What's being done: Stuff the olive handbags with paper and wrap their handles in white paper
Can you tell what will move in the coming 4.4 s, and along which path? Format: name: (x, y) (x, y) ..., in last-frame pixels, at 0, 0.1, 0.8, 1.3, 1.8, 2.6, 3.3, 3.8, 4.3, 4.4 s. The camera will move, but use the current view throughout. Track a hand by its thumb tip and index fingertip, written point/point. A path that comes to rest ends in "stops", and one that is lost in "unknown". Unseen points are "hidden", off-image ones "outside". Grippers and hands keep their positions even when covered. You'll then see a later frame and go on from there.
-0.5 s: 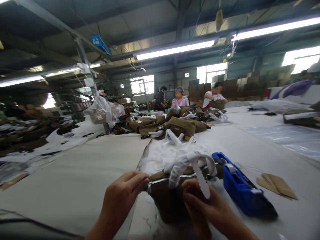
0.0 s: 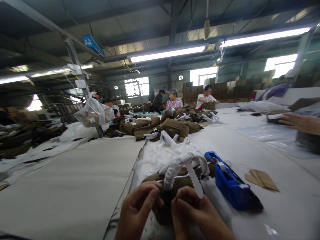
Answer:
brown paper hang tag: (179, 223) (180, 221) (176, 219) (172, 210) hidden hidden (183, 214) (181, 210) (178, 207) (178, 207)
left hand: (156, 192)/(160, 194) (162, 192)/(165, 193) (171, 204)/(170, 202) (170, 203)/(168, 201) (166, 205)/(165, 200) (171, 212)/(170, 211) (163, 204)/(162, 199) (173, 201)/(168, 198) stops
right hand: (177, 201)/(176, 202) (178, 200)/(176, 199) (173, 200)/(174, 184) (173, 201)/(171, 202) (173, 211)/(167, 199) (181, 213)/(171, 205) (178, 201)/(174, 199) (178, 202)/(174, 201) stops

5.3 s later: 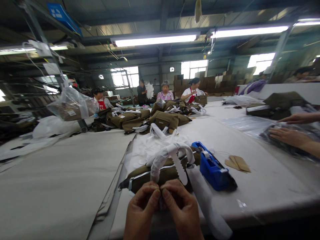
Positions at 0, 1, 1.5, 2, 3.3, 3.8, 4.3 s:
olive handbag with white-wrapped handles: (158, 177) (158, 177) (163, 184) (165, 185) (160, 173) (160, 161) (198, 119)
left hand: (161, 190)/(159, 194) (146, 195)/(144, 188) (138, 180)/(139, 174) (159, 168)/(161, 156) (161, 169)/(166, 161) unknown
right hand: (163, 192)/(160, 192) (184, 194)/(180, 186) (194, 161)/(191, 155) (186, 166)/(176, 156) (176, 164)/(176, 154) (190, 168)/(181, 169) (224, 118)/(214, 118)

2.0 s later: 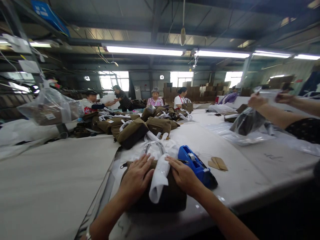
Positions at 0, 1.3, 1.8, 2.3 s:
olive handbag with white-wrapped handles: (155, 187) (151, 178) (151, 167) (185, 125)
right hand: (175, 169)/(166, 159) (165, 167)/(165, 158) (178, 170)/(170, 172) (205, 124)/(198, 124)

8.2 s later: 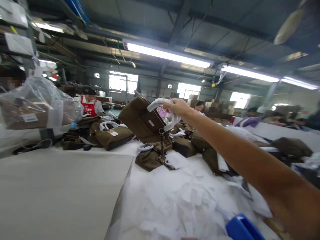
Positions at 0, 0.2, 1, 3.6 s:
olive handbag with key charm: (142, 121) (161, 133) hidden hidden
right hand: (162, 103)/(164, 110) (184, 98)/(189, 108) unknown

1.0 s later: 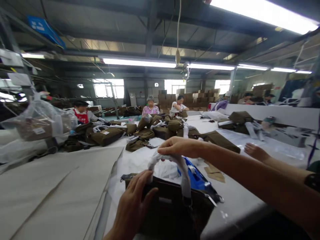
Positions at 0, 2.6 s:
olive handbag with key charm: (167, 210) (172, 239)
left hand: (152, 185)/(150, 170) outside
right hand: (155, 149)/(160, 157) (184, 191)/(186, 194)

